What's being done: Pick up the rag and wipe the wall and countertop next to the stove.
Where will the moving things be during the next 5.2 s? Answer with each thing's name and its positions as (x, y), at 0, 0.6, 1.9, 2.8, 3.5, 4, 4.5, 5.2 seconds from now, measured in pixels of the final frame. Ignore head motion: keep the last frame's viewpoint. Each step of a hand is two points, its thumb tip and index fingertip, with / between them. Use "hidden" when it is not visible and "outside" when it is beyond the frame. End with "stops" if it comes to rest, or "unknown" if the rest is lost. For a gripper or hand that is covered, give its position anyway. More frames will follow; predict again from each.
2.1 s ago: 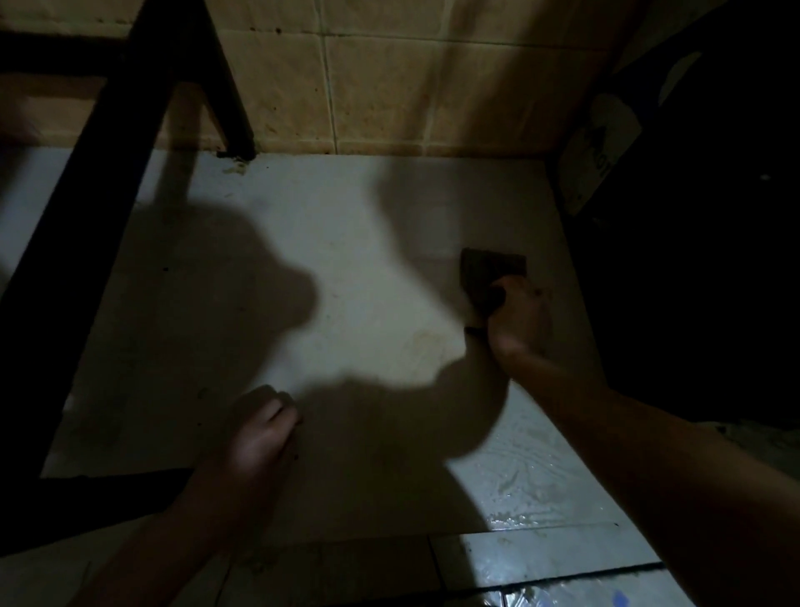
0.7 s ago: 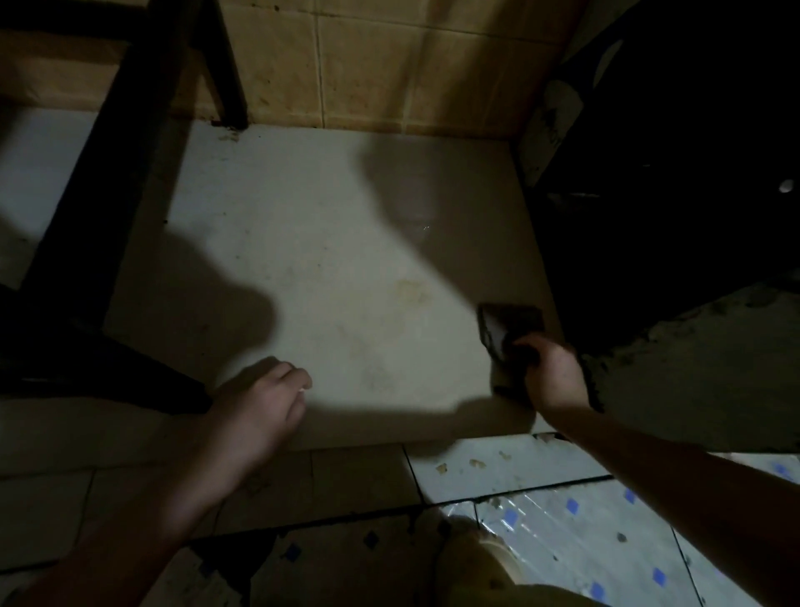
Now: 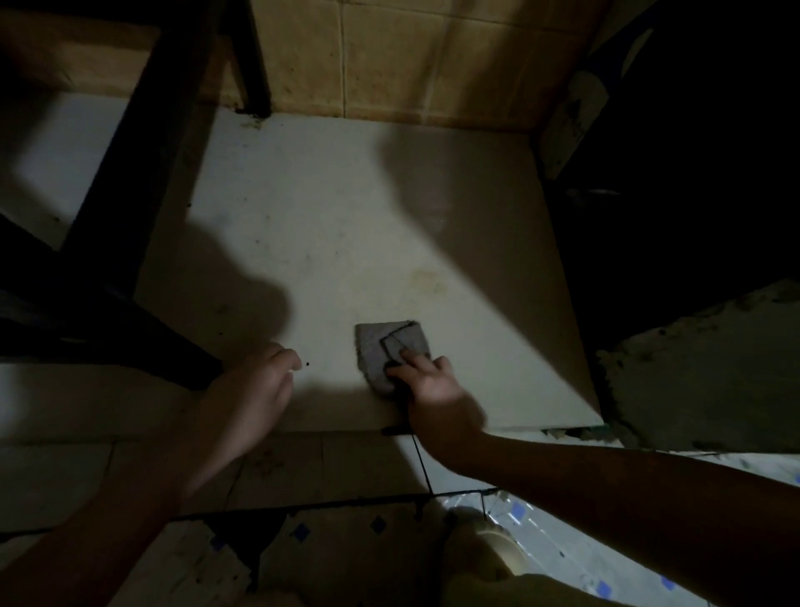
gray cleaning rag: (390, 352) (432, 362) (450, 350) (407, 383) (313, 404) (121, 548) hidden hidden
left hand: (288, 375)/(297, 370) (335, 358)/(345, 356) (343, 368)/(344, 363) (275, 416)/(279, 411) (124, 542)/(143, 524) outside unknown
right hand: (401, 385)/(388, 359) (445, 412)/(434, 369) (465, 394)/(445, 362) (429, 444)/(411, 406) (352, 471)/(325, 435) (158, 550)/(134, 532) unknown

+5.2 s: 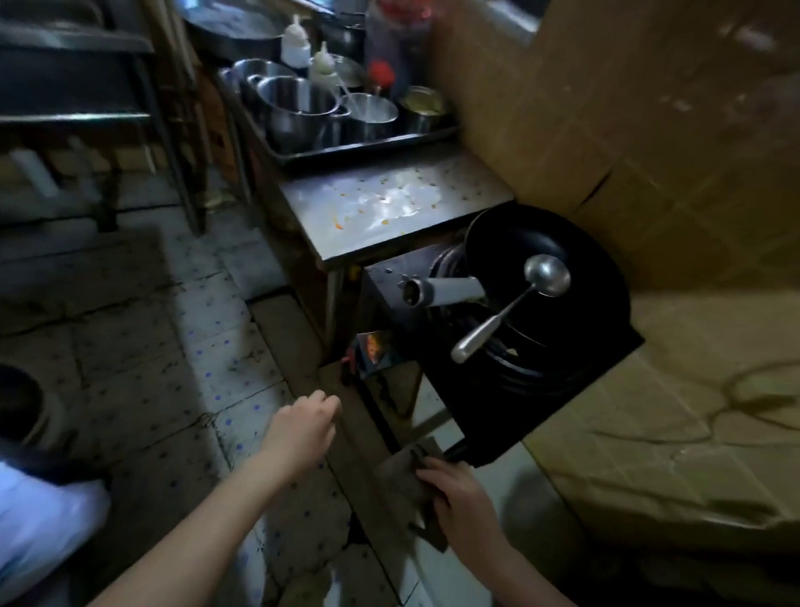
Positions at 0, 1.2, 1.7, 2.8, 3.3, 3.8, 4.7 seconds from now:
gray cleaning rag: (408, 471) (481, 385) (474, 392) (415, 316) (407, 280) (406, 276) (418, 261)
left hand: (333, 414)/(337, 408) (382, 379)/(392, 377) (377, 377)/(382, 377) (313, 229)/(325, 232) (326, 199)/(338, 204) (357, 193)/(367, 199) (329, 174)/(339, 182)
right hand: (440, 490)/(415, 464) (474, 393)/(469, 394) (478, 421)/(466, 395) (410, 328)/(419, 324) (396, 285)/(405, 279) (394, 284)/(400, 278) (405, 263)/(413, 265)

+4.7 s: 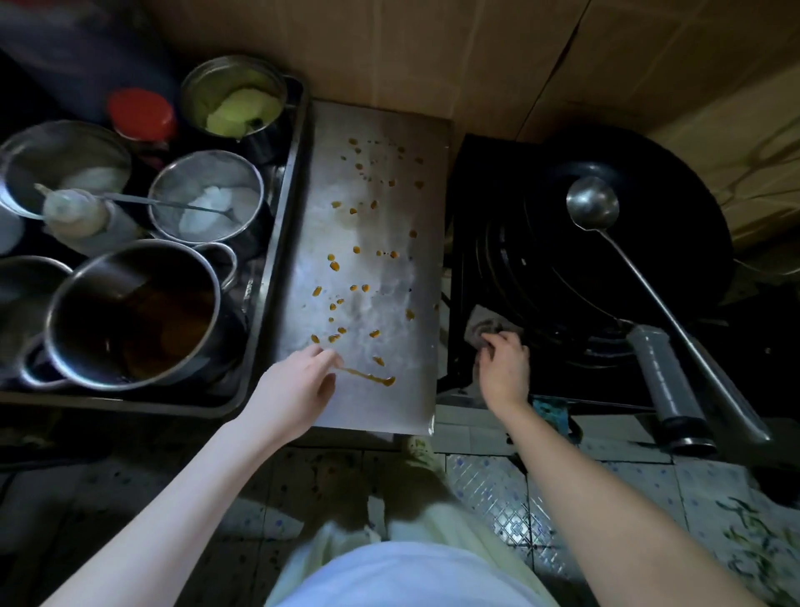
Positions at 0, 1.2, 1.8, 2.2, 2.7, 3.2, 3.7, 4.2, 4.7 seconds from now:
gray cleaning rag: (490, 328) (451, 223) (465, 180) (471, 159) (476, 152) (455, 163) (433, 160) (423, 185) (407, 166)
left hand: (330, 370)/(342, 358) (359, 227)/(363, 222) (364, 176)/(366, 173) (372, 185)/(372, 185) (366, 202)/(364, 195) (363, 210)/(361, 205) (333, 241)/(338, 233) (333, 260)/(338, 250) (329, 236)/(327, 224)
right hand: (489, 346)/(484, 332) (458, 222)/(457, 212) (475, 170)/(470, 164) (476, 156)/(479, 155) (491, 148)/(487, 146) (468, 165)/(465, 160) (447, 155)/(442, 143) (433, 181)/(431, 171) (412, 163)/(415, 153)

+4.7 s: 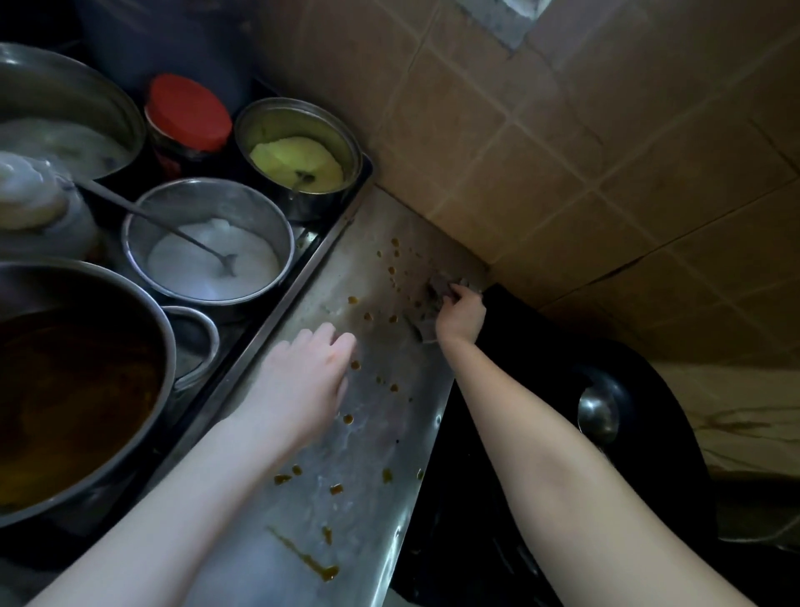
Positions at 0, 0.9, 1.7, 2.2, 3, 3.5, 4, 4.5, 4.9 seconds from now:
gray cleaning rag: (442, 294) (424, 255) (399, 241) (433, 279) (409, 311) (295, 338) (388, 350) (338, 417) (343, 416)
left hand: (351, 357)/(352, 338) (327, 354)/(332, 337) (311, 366)/(317, 345) (321, 375)/(324, 357) (283, 425)/(288, 401) (266, 458)/(271, 428) (239, 524)/(243, 486) (203, 565)/(212, 524) outside/(170, 573)
right hand: (450, 295)/(454, 286) (438, 255)/(429, 247) (410, 250)/(401, 242) (445, 290)/(437, 278) (423, 328)/(410, 313) (320, 358)/(291, 347) (409, 376)/(387, 353) (366, 442)/(343, 429) (355, 462)/(337, 419)

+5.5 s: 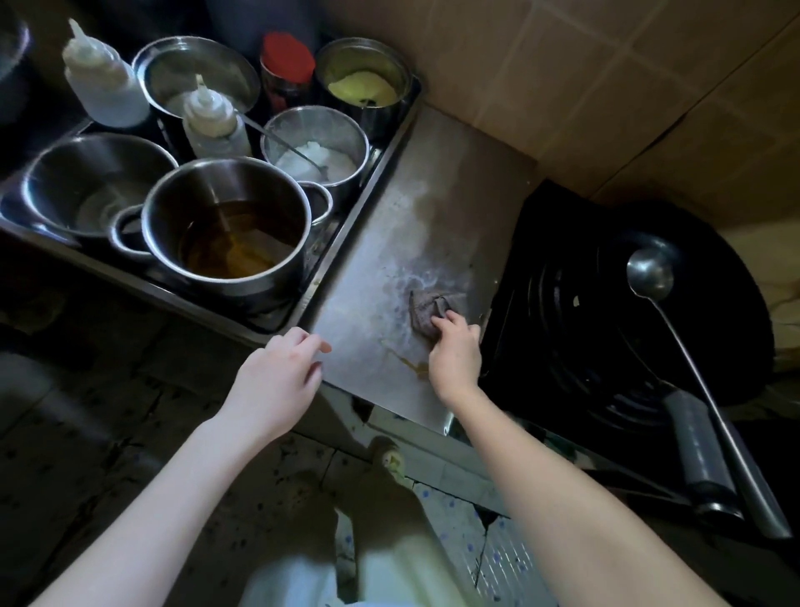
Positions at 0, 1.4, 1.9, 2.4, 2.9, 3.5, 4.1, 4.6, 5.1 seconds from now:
gray cleaning rag: (430, 313) (402, 338) (333, 325) (402, 353) (448, 273) (348, 294) (412, 194) (399, 202) (381, 220)
left hand: (321, 363)/(327, 348) (326, 358)/(333, 343) (274, 371)/(281, 352) (281, 372)/(289, 355) (283, 365)/(289, 348) (325, 332)/(327, 316) (343, 316)/(346, 302) (353, 295)/(355, 283) (328, 336)/(330, 320)
right hand: (449, 341)/(434, 315) (417, 373)/(400, 344) (340, 368)/(322, 334) (421, 383)/(406, 359) (453, 289)/(444, 276) (371, 322)/(348, 305) (429, 216)/(412, 201) (422, 215)/(401, 208) (398, 243)/(374, 231)

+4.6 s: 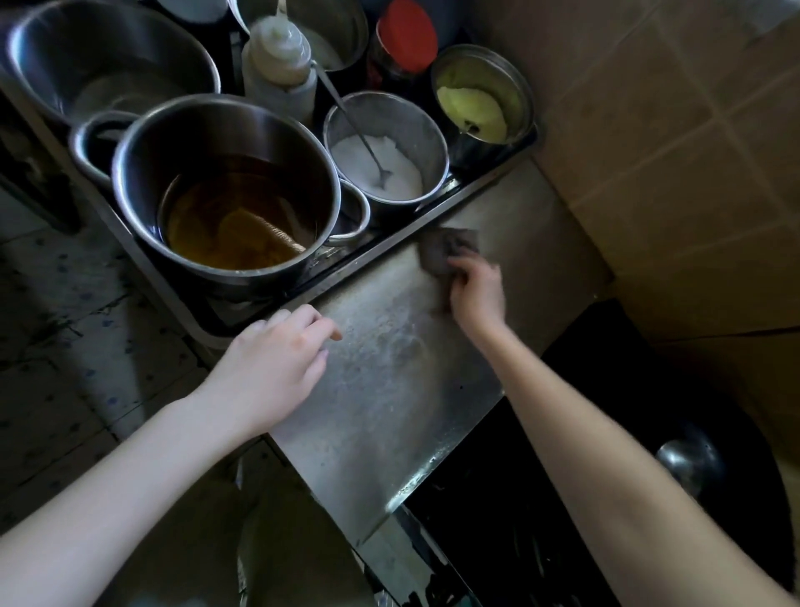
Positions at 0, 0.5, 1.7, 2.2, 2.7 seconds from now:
gray cleaning rag: (446, 249) (416, 261) (299, 393) (391, 441) (354, 402)
left hand: (332, 343)/(344, 326) (277, 377)/(292, 355) (191, 414)/(215, 391) (202, 399)/(226, 380) (109, 403)/(143, 377)
right hand: (463, 277)/(446, 256) (421, 296)/(403, 267) (286, 459)/(284, 402) (388, 488)/(389, 445) (340, 455)/(345, 404)

